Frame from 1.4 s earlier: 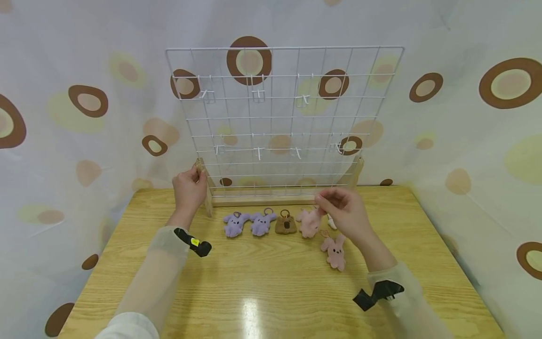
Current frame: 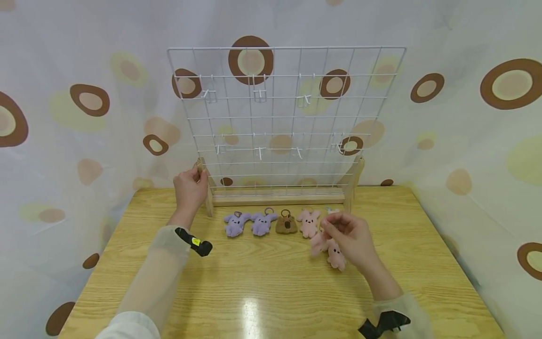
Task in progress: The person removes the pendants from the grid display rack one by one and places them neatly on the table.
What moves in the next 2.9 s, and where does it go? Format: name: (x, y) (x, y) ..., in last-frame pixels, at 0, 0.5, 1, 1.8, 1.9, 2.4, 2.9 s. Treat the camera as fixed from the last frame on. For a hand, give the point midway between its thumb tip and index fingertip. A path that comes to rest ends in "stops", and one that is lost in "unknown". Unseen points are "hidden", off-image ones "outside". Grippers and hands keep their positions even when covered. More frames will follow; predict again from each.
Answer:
pink plush pendant: (318, 245) (316, 256) (317, 264) (313, 263) stops
right hand: (327, 221) (326, 231) (327, 240) (320, 237) (319, 237) (313, 234) (311, 234)

